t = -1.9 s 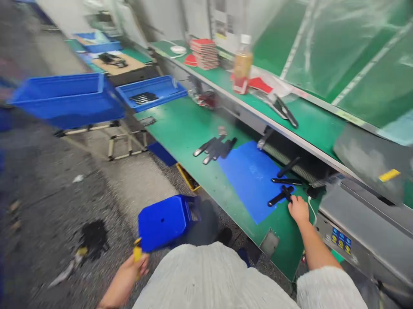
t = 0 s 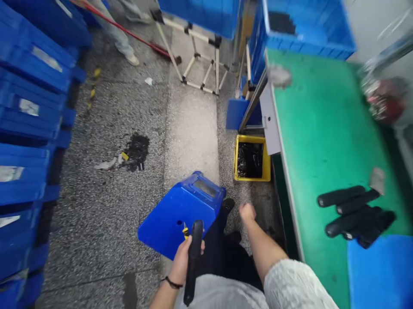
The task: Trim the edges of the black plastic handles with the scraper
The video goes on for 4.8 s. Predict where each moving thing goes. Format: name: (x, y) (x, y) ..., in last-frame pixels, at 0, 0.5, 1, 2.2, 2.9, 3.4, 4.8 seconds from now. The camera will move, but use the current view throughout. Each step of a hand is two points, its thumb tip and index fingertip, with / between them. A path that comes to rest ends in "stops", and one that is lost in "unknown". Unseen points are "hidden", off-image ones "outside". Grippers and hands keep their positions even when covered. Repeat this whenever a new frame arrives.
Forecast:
black plastic handle: (193, 260) (199, 234) (203, 217) hidden hidden hidden hidden
yellow scraper knife: (186, 233) (192, 223) (197, 215) hidden hidden hidden hidden
yellow plastic bin: (252, 159) (249, 155) (236, 170) (252, 186) stops
right hand: (241, 205)/(244, 208) (233, 177)/(237, 177) (220, 198)/(223, 196) unknown

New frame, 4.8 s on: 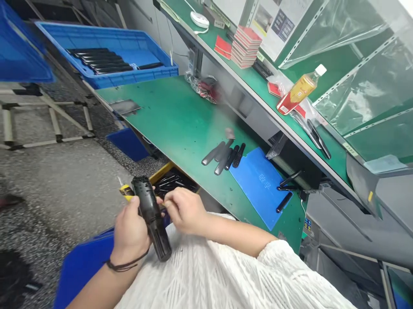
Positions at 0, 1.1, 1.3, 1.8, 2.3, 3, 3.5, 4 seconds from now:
black plastic handle: (152, 218) (155, 227) (168, 227) (173, 227) (175, 216) (177, 207) (179, 208) (178, 204)
yellow scraper knife: (127, 192) (208, 167) (204, 189) (218, 174) (212, 178) (215, 170) (215, 169) (211, 187)
left hand: (139, 195)/(154, 195) (161, 201)/(165, 204) (162, 200)/(174, 203) (173, 197)/(185, 204) (173, 182)/(186, 191) (175, 170)/(181, 190) (176, 172)/(184, 189) (173, 167)/(180, 185)
right hand: (164, 204)/(166, 203) (204, 171)/(200, 167) (203, 194)/(191, 189) (172, 209)/(209, 185) (172, 208)/(205, 191) (173, 202)/(202, 175) (172, 199)/(207, 178) (169, 220)/(201, 196)

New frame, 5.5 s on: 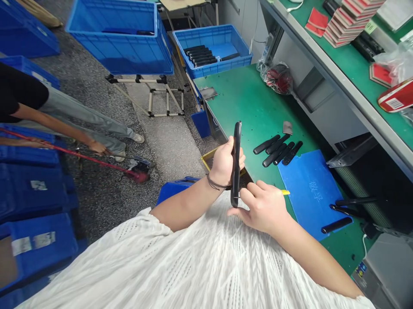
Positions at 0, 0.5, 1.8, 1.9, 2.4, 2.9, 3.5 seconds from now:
black plastic handle: (236, 165) (225, 161) (237, 189) (237, 190) (240, 186) (246, 193) (249, 193)
yellow scraper knife: (265, 194) (264, 190) (269, 184) (268, 184) (281, 185) (296, 177) (307, 174)
left hand: (230, 135)/(236, 150) (215, 138)/(221, 148) (241, 178)/(232, 184) (241, 178)/(233, 184) (241, 169)/(237, 185) (248, 169)/(251, 184) (253, 170)/(249, 188)
right hand: (229, 209)/(250, 201) (245, 189)/(250, 189) (234, 218)/(254, 194) (233, 212)/(254, 193) (240, 198)/(264, 195) (264, 187)/(274, 174) (261, 173)/(287, 179)

